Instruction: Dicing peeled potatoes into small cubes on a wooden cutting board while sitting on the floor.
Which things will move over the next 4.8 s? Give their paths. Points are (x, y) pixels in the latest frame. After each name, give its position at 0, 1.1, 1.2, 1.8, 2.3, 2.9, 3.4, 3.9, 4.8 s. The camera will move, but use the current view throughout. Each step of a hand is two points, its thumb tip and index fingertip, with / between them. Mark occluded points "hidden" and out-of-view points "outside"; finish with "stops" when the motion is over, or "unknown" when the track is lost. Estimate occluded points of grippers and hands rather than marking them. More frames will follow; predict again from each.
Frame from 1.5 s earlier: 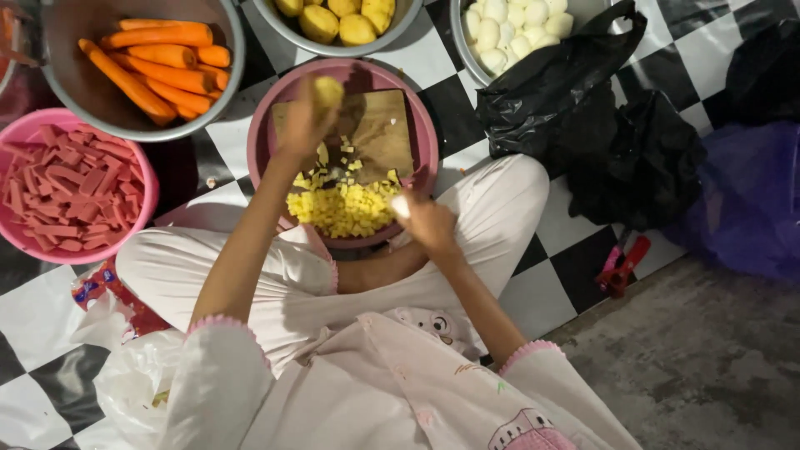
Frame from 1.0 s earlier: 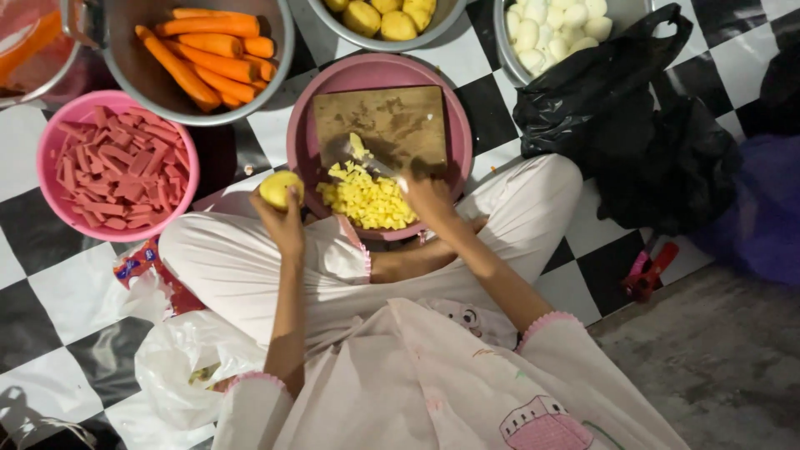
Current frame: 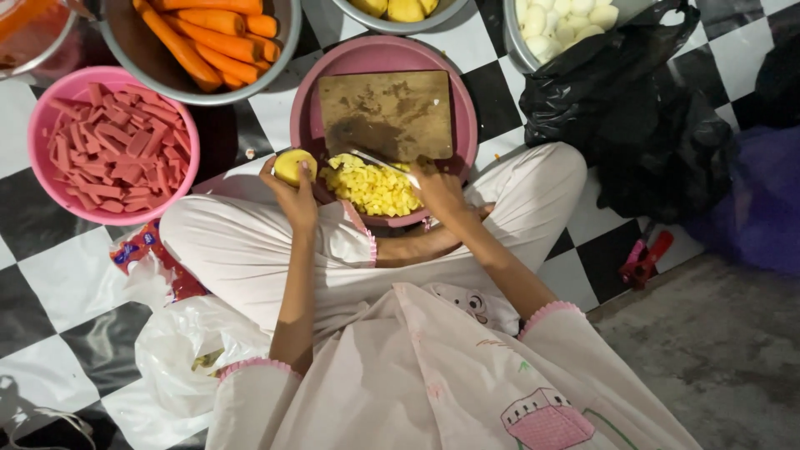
white-handled kitchen knife: (392, 169) (421, 129) (414, 127) (399, 140) (397, 135) (386, 140) (384, 133) (380, 135) (377, 139)
peeled yellow potato: (295, 166) (374, 138) (374, 139) (376, 137) (375, 144) (377, 148) (378, 144) (380, 146) (382, 138)
left hand: (300, 162)/(272, 159) (386, 144)/(375, 117) (383, 140)/(361, 115) (379, 145)/(360, 124) (377, 152)/(362, 132) (376, 149)/(372, 139) (370, 152)/(369, 144) stops
right hand: (409, 187)/(409, 175) (426, 163)/(436, 150) (420, 163)/(431, 149) (405, 173)/(412, 156) (407, 169)/(412, 153) (398, 167)/(402, 159) (396, 166)/(402, 155) (392, 167)/(397, 155) (385, 173)/(394, 167)

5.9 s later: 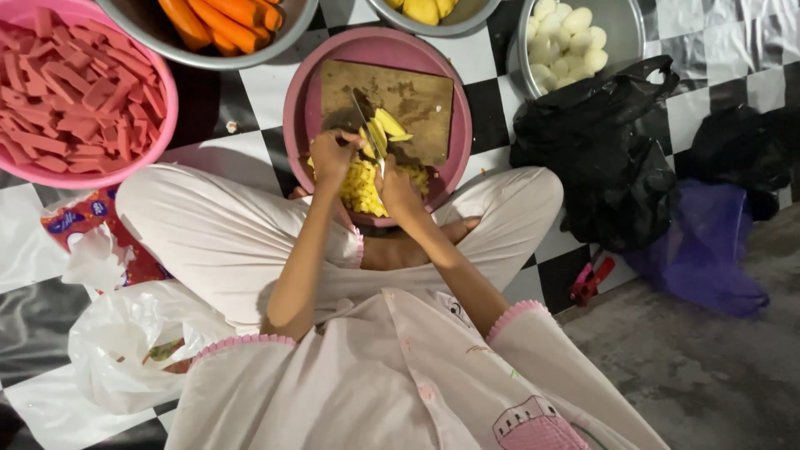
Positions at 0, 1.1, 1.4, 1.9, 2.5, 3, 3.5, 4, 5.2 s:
white-handled kitchen knife: (372, 136) (441, 153) (454, 147) (444, 145) (410, 135) (412, 136) (406, 139) (398, 136) (372, 157)
peeled yellow potato: (379, 134) (379, 141) (378, 138) (389, 124) (388, 127) (388, 125) (390, 128) (389, 138) (361, 148)
left hand: (364, 143)/(362, 138) (362, 162)/(403, 134) (367, 159)/(387, 130) (391, 135)/(389, 110) (402, 157)/(376, 110) (393, 139)/(379, 113) (391, 143)/(380, 117) (390, 159)/(382, 125) (364, 162)/(346, 134)
right hand: (373, 172)/(385, 161) (435, 181)/(449, 168) (442, 178)/(454, 170) (436, 174)/(446, 167) (405, 169)/(419, 161) (410, 171)/(420, 163) (407, 173)/(416, 166) (399, 171)/(407, 164) (388, 185)/(388, 177)

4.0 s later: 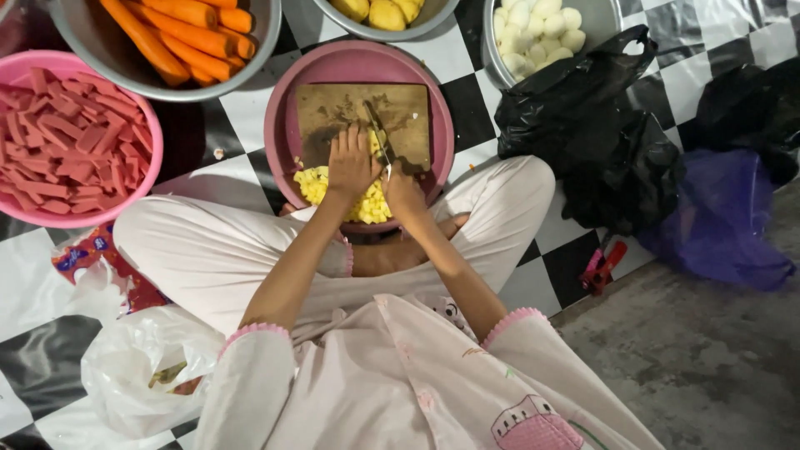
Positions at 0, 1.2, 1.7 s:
white-handled kitchen knife: (381, 141) (355, 164) (358, 164)
peeled yellow potato: (371, 144) (345, 157) (345, 151)
left hand: (375, 164)/(363, 132) (350, 171)/(329, 145) (348, 165)/(329, 142)
right hand: (386, 176)/(394, 167) (374, 190)/(374, 182) (379, 180)/(374, 175)

